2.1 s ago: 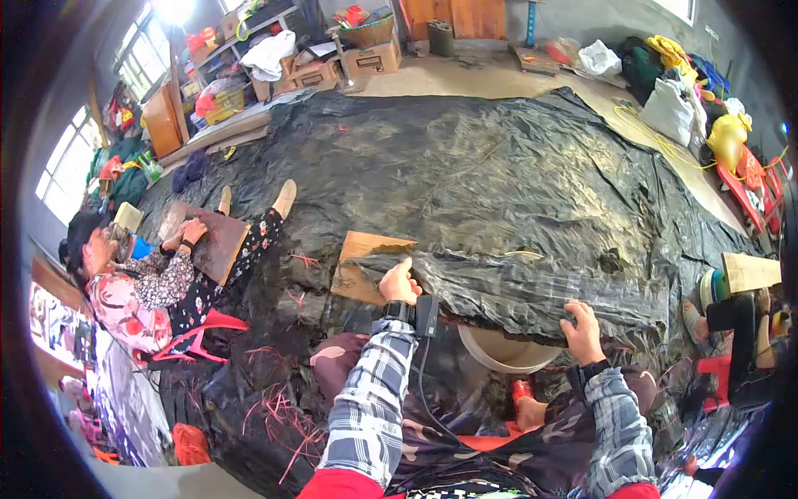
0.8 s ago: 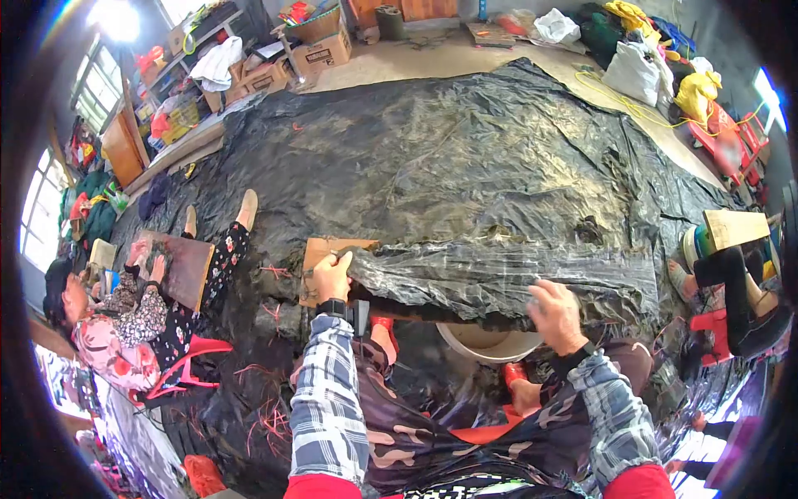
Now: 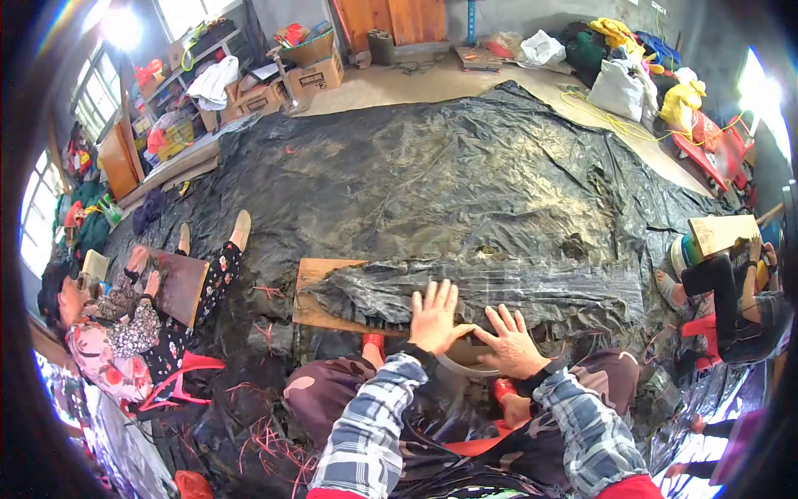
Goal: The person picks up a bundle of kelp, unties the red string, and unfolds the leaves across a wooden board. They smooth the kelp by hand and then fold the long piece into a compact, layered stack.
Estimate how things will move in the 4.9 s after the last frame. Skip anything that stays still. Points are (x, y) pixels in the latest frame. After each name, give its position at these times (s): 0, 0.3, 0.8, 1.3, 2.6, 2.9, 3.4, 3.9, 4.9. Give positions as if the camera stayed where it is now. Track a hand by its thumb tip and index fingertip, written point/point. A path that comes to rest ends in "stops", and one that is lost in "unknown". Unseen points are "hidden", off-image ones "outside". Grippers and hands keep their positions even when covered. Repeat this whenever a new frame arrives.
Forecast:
long dark kelp sheet: (480, 293) (483, 294) (478, 293) (492, 294) (517, 298) (520, 297) (511, 294) stops
left hand: (469, 327)/(453, 285) (458, 338)/(435, 290) (440, 339)/(419, 300) (455, 297)/(439, 271) (574, 331)/(579, 302) (571, 344)/(577, 316) (570, 350)/(578, 319) (540, 301)/(546, 280) (536, 321)/(528, 273)
right hand: (481, 360)/(476, 328) (482, 353)/(479, 328) (447, 328)/(448, 295) (459, 321)/(472, 289) (579, 320)/(578, 316) (585, 317)/(585, 317) (550, 296)/(554, 269) unknown

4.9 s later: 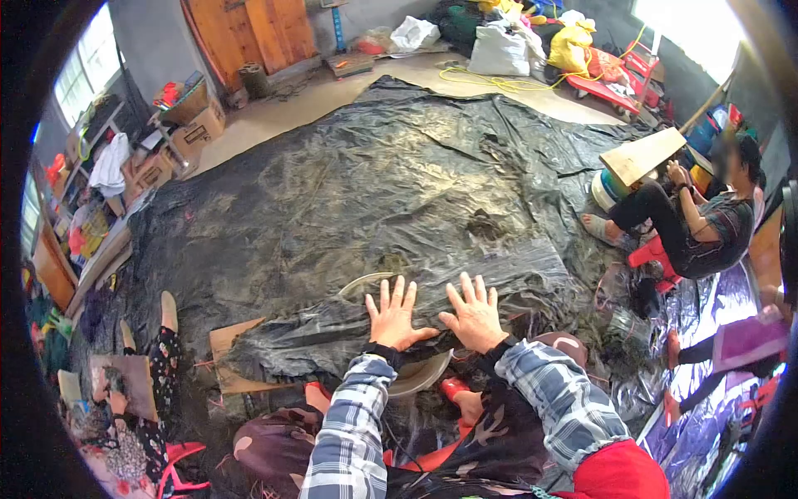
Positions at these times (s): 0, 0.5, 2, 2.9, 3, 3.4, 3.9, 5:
long dark kelp sheet: (399, 314) (405, 314) (403, 315) (403, 315) (403, 316) (401, 315) (399, 319) (364, 327)
right hand: (443, 319)/(452, 288) (515, 297)/(519, 293) (524, 279)/(525, 269) (510, 297)/(508, 295) (511, 300)/(511, 299) (535, 293)/(532, 292) (448, 307)/(442, 284) (406, 329)/(411, 293)

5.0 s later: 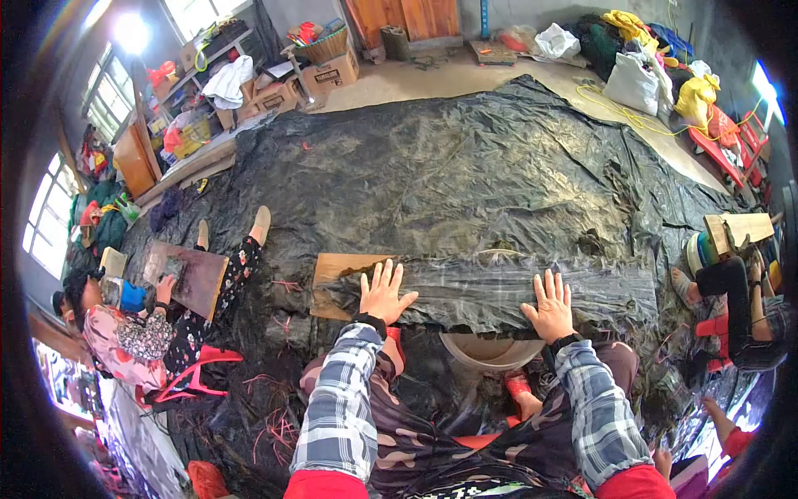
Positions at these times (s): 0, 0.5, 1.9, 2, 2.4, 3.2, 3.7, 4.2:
left hand: (415, 294)/(397, 265) (448, 319)/(435, 278) (409, 329)/(412, 323) (409, 331)/(412, 325) (401, 307)/(404, 298) (401, 317)/(393, 268) (344, 297)/(347, 297) (355, 282)/(351, 286)
right hand: (525, 308)/(539, 277) (462, 338)/(464, 300) (438, 322)/(433, 295) (435, 328)/(431, 294) (419, 308)/(418, 286) (401, 322)/(399, 283) unknown

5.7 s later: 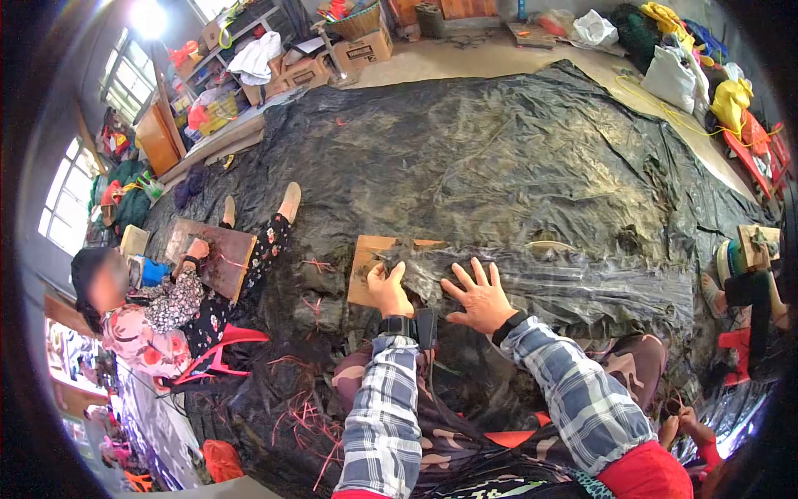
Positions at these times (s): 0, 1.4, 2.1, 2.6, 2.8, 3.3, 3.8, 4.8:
long dark kelp sheet: (539, 284) (564, 291) (562, 290) (560, 290) (562, 291) (567, 291) (556, 288) (583, 294)
left hand: (401, 262)/(384, 261) (501, 304)/(500, 278) (435, 260)/(423, 256) (442, 261)/(427, 270) (443, 292)/(431, 299) (455, 269)/(440, 273) (411, 270)/(396, 258) (460, 300)/(446, 268)
right hand: (449, 319)/(446, 280) (514, 307)/(515, 290) (479, 322)/(478, 285) unknown

